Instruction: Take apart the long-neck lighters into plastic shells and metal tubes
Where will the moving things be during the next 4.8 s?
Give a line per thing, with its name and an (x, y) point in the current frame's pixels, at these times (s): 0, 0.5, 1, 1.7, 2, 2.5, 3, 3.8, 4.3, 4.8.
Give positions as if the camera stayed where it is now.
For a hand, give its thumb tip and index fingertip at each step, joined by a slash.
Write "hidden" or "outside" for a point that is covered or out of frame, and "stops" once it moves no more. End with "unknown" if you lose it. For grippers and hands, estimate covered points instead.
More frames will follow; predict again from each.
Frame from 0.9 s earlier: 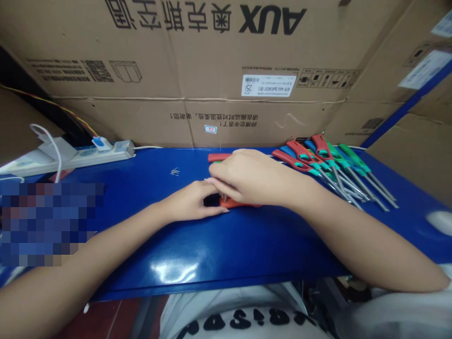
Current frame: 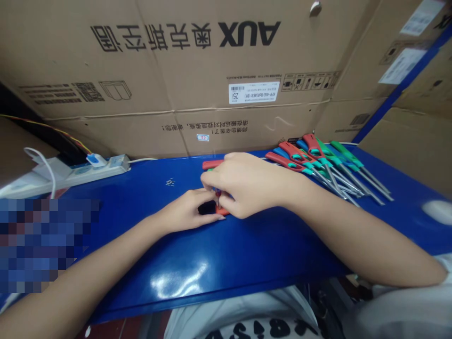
orange long-neck lighter: (223, 210) (239, 208) (245, 206) (240, 208) (238, 206) (283, 144) (286, 143) (295, 153) (295, 150) (307, 141)
red long-neck lighter: (213, 164) (213, 164) (213, 164) (213, 164) (213, 164) (213, 164) (213, 164) (213, 164) (225, 164) (229, 167)
small purple screwdriver: hidden (218, 201) (245, 150) hidden hidden hidden hidden (261, 162) (288, 154) (318, 146)
left hand: (221, 217)/(221, 209) (223, 219)/(224, 207) (222, 214)/(223, 211) (228, 209)/(217, 214) (225, 203)/(212, 211) (172, 170)/(169, 179) (173, 171)/(166, 176) (209, 188)/(213, 174) (215, 189)/(214, 168) (220, 180)/(226, 170)
right hand: (221, 196)/(217, 194) (205, 190)/(212, 188) (223, 164)/(236, 164) (252, 205)/(244, 201) (250, 205)/(249, 201) (288, 153)/(293, 153) (275, 157)/(278, 153) (264, 169)/(260, 164) (289, 172)/(295, 157) (312, 157)/(314, 155)

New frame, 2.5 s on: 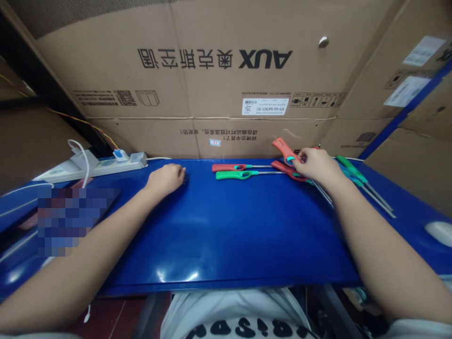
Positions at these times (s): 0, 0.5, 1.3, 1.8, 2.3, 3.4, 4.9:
orange long-neck lighter: (288, 153) (291, 153) (300, 163) (300, 161) (312, 153) hidden hidden
green long-neck lighter: (239, 175) (239, 175) (239, 175) (236, 181) (237, 182) (241, 204) (226, 214)
red long-neck lighter: (234, 168) (234, 168) (234, 168) (234, 167) (235, 170) (221, 192) (221, 192)
small purple screwdriver: hidden hidden (267, 169) (293, 164) (322, 158) (240, 169) hidden
left hand: (184, 169)/(180, 177) (185, 170)/(178, 175) (217, 188)/(221, 176) (222, 190)/(223, 171) (227, 182)/(233, 174) (228, 217)/(228, 203) (232, 220)/(233, 215)
right hand: (293, 162)/(297, 163) (280, 165)/(283, 162) (269, 175)/(265, 170) (293, 181)/(299, 167) (316, 168)/(318, 166) (228, 174)/(229, 167) (226, 198)/(210, 193)

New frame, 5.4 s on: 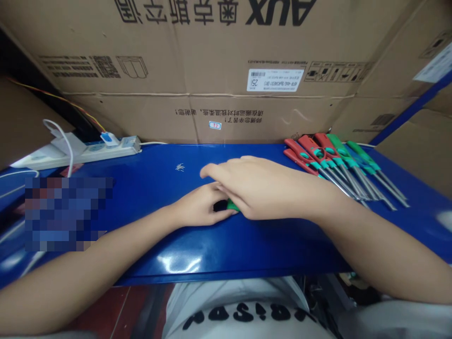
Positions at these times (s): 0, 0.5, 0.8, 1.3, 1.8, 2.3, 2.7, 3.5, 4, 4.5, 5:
right hand: (226, 193)/(211, 186) (228, 180)/(220, 176) (225, 190)/(205, 179) (222, 184)/(223, 185) (228, 187)/(218, 186) (227, 189)/(226, 185) (227, 185)/(229, 185) (236, 186)/(235, 193) (231, 184)/(223, 178) (227, 185)/(228, 187) (226, 189)/(221, 184)

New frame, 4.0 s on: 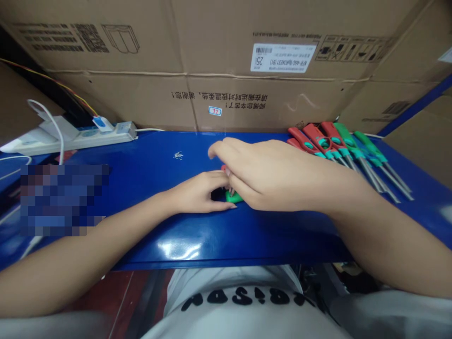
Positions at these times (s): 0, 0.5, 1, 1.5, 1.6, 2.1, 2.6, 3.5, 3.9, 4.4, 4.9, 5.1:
green long-neck lighter: (234, 198) (235, 197) (231, 199) (235, 197) (232, 198) (232, 198) (251, 194) stops
red long-neck lighter: (224, 169) (224, 169) (224, 169) (224, 169) (224, 169) (224, 169) (224, 169) (224, 169) (224, 169) (224, 169) (234, 181) (230, 184)
small purple screwdriver: (231, 189) (231, 190) (232, 190) (232, 190) (233, 188) (240, 175) (247, 161) (233, 140) (233, 138) (233, 139) (232, 151) hidden
left hand: (235, 207)/(237, 197) (234, 207)/(237, 196) (235, 207)/(234, 197) (234, 207)/(235, 196) (234, 207)/(232, 196) (234, 207)/(233, 197) (231, 197)/(234, 196) (172, 145)/(169, 149) (173, 151)/(171, 155) (222, 174)/(228, 158) (230, 190)/(234, 178) (232, 194)/(235, 184)
right hand: (230, 172)/(223, 167) (226, 174)/(227, 176) (225, 177)/(219, 172) (234, 179)/(233, 180) (234, 182)/(222, 178) (237, 179)/(228, 177) (247, 167)/(228, 158) (226, 144)/(224, 143) (226, 143)/(227, 142) (225, 144)/(224, 142) (226, 148)/(232, 149) (222, 147)/(237, 152)

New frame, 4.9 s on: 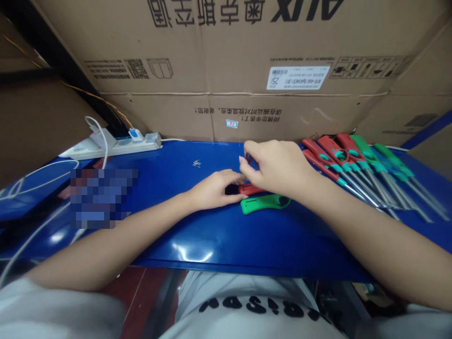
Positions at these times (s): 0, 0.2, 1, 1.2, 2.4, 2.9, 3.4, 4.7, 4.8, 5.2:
green long-neck lighter: (268, 202) (268, 202) (268, 202) (265, 207) (269, 214) stops
red long-neck lighter: (252, 189) (249, 192) (246, 194) (249, 195) (248, 196) (261, 197) (253, 196) (252, 197) (247, 196) (247, 196)
small purple screwdriver: (249, 161) hidden hidden hidden hidden (247, 182) (249, 177) (244, 185) stops
left hand: (245, 198)/(249, 186) (247, 201)/(250, 192) (247, 206)/(250, 193) (256, 220)/(261, 185) (246, 209)/(249, 197) (242, 202)/(252, 193) (243, 204)/(244, 193) stops
right hand: (244, 159)/(248, 159) (241, 157)/(254, 162) (239, 172)/(233, 162) (236, 170)/(240, 169) (241, 175)/(228, 162) (244, 172)/(245, 170) (247, 176)/(233, 166) (245, 174)/(242, 172) (245, 176)/(238, 172) (246, 173)/(236, 162)

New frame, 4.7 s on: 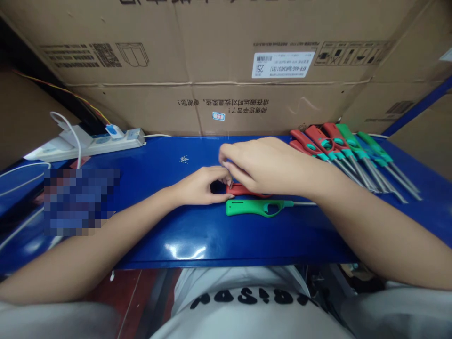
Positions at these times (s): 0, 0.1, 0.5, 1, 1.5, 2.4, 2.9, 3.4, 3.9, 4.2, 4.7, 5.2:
red long-neck lighter: (242, 190) (237, 190) (237, 190) (249, 190) (246, 190) (256, 188) (255, 188) (255, 188) (254, 188) (250, 177) (257, 220) (258, 245)
small purple screwdriver: (231, 179) (230, 177) (231, 178) (232, 178) (238, 168) (414, 115) (424, 178) hidden hidden hidden hidden hidden
left hand: (233, 197)/(233, 188) (232, 197)/(232, 188) (232, 197)/(233, 187) (232, 197)/(232, 188) (233, 198)/(232, 189) (233, 186)/(227, 188) (198, 148)/(190, 157) (182, 150)/(179, 158) (224, 168)/(223, 168) (250, 190)/(241, 186) (255, 234)/(246, 237) (264, 260)/(257, 259)
right hand: (231, 168)/(228, 166) (231, 170)/(224, 165) (232, 166)/(222, 155) (233, 168)/(232, 168) (237, 171)/(223, 160) (386, 122)/(382, 121) (414, 178)/(414, 185) unknown

